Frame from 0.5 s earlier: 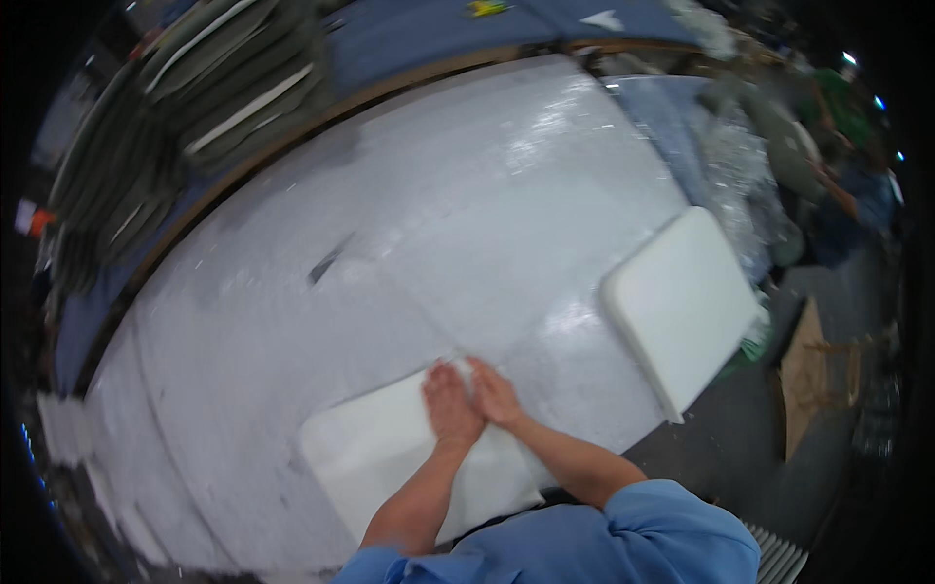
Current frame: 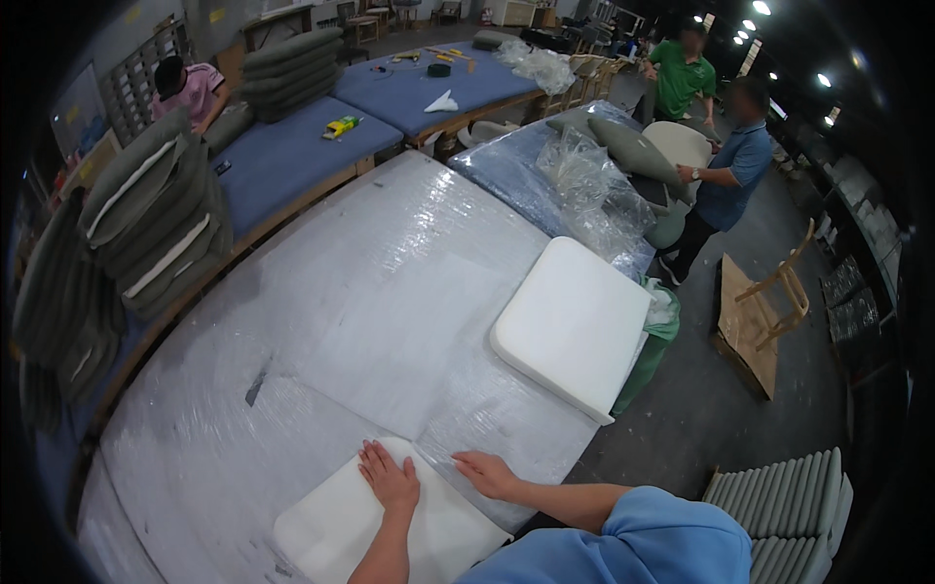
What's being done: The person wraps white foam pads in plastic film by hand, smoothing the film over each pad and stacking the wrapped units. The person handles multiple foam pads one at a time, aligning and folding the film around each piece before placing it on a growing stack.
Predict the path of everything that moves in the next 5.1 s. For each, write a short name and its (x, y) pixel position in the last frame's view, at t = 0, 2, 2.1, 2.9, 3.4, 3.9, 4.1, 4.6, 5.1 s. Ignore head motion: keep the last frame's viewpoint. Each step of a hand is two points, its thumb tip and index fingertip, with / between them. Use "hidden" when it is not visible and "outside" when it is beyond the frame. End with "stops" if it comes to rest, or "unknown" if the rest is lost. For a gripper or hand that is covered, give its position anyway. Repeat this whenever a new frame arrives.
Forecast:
left hand: (407, 457)/(374, 439) outside outside outside outside outside outside outside outside
right hand: (457, 463)/(452, 454) (539, 553)/(541, 545) (520, 579)/(520, 571) outside outside outside outside outside outside

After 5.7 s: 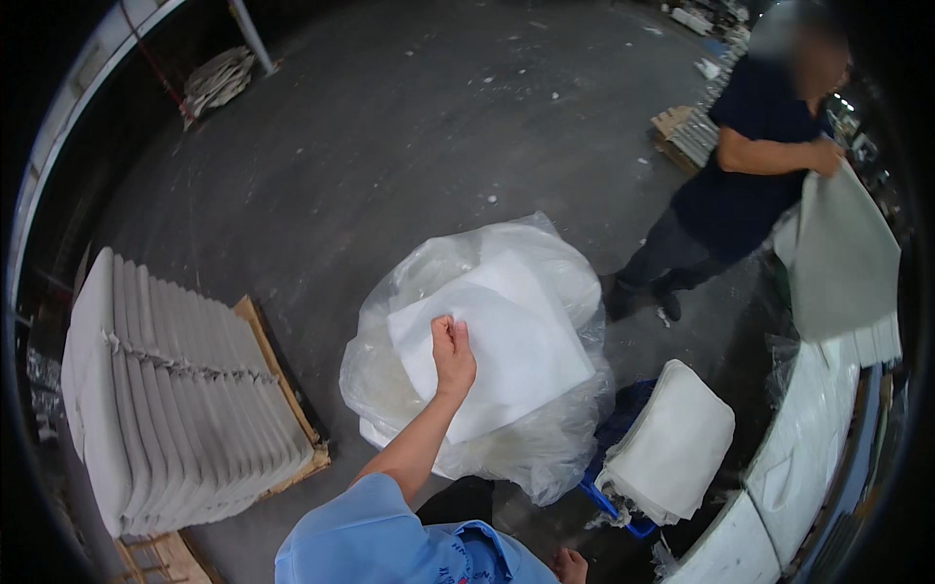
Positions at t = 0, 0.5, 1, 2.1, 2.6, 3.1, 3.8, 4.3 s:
thin white batting sheet: (497, 355) (542, 476) outside outside outside outside outside outside
left hand: (462, 322)/(456, 324) (573, 574)/(586, 566) outside outside outside unknown
right hand: (564, 543)/(555, 550) outside outside outside unknown

